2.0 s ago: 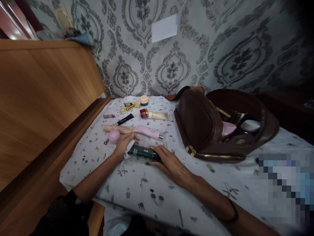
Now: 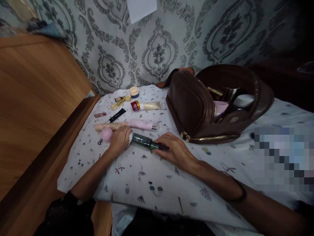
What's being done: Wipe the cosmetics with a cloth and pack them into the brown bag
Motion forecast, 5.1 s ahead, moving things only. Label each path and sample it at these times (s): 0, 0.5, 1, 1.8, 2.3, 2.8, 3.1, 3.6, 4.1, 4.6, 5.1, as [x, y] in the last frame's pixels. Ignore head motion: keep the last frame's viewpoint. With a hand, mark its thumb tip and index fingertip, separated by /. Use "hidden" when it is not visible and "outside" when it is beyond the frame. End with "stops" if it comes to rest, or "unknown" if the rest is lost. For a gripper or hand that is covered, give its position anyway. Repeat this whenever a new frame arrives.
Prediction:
dark green bottle: [146, 142] [143, 142] [144, 145] [145, 148] [144, 152] [145, 155] [141, 157] [135, 158] [139, 163] [148, 167] [138, 169]
white wiping cloth: [130, 138] [126, 139] [123, 140] [126, 146] [125, 149] [131, 153] [120, 154] [151, 157] [117, 163] [146, 160] [116, 168]
left hand: [130, 130]/[134, 134] [127, 137]/[126, 128] [127, 142]/[126, 135] [126, 149]/[129, 140] [122, 152]/[128, 143] [130, 156]/[134, 147] [117, 159]/[123, 149] [140, 166]/[150, 155] [115, 165]/[120, 155] [138, 170]/[148, 157] [115, 172]/[120, 162]
right hand: [154, 150]/[154, 146] [154, 148]/[154, 147] [153, 153]/[152, 148] [153, 155]/[151, 149] [151, 158]/[152, 153] [152, 159]/[153, 156] [149, 162]/[150, 158] [150, 165]/[152, 161] [149, 167]/[150, 163] [149, 171]/[152, 166] [148, 173]/[150, 169]

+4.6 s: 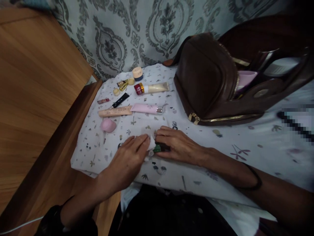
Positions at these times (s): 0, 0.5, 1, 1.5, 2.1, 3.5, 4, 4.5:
dark green bottle: [152, 149] [142, 151] [142, 155] [141, 152] hidden [253, 20] [246, 34] [238, 44]
white wiping cloth: [151, 142] [120, 150] [126, 157] [116, 162] hidden hidden hidden hidden
left hand: [142, 151]/[152, 140] [119, 153]/[125, 145] [128, 152]/[127, 159] [114, 149]/[115, 146] [229, 93]/[246, 64] unknown
right hand: [153, 153]/[157, 149] [152, 155]/[155, 151] [154, 154]/[152, 152] [157, 152]/[154, 142] unknown

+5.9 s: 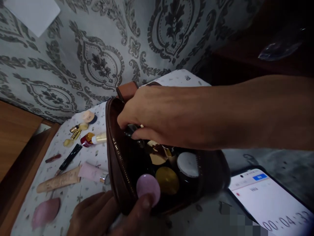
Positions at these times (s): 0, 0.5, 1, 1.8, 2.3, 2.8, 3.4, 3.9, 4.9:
dark green bottle: [132, 132] [129, 132] [124, 136] stops
slim black tube: [71, 157] [71, 157] [71, 157] [72, 150] [96, 227] outside outside outside outside
right hand: [136, 140]/[139, 136] [132, 135]/[119, 133] [143, 152]/[148, 132] unknown

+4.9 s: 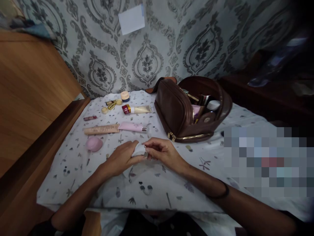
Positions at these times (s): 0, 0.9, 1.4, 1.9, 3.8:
white wiping cloth: [139, 150] [136, 154] [118, 156] hidden hidden
slim black tube: [146, 152] [144, 151] [136, 149] [137, 133] [199, 87]
left hand: [145, 156]/[137, 154] [139, 159]/[133, 156] [123, 160]/[119, 162] unknown
right hand: [144, 149]/[143, 148] [146, 151]/[144, 149] [150, 144]/[148, 142] [149, 155]/[149, 150] [187, 89]/[190, 91]

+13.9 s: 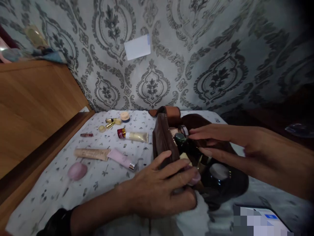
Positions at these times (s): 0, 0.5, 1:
white wiping cloth: [194, 216] [127, 167] [120, 172]
pink tube with silver cap: [122, 159] [120, 160] [124, 166]
left hand: [184, 193]/[186, 195] [116, 171]/[133, 159] [128, 177]/[131, 163]
right hand: [199, 145]/[185, 141] [219, 208]/[196, 195] [136, 229]/[136, 194]

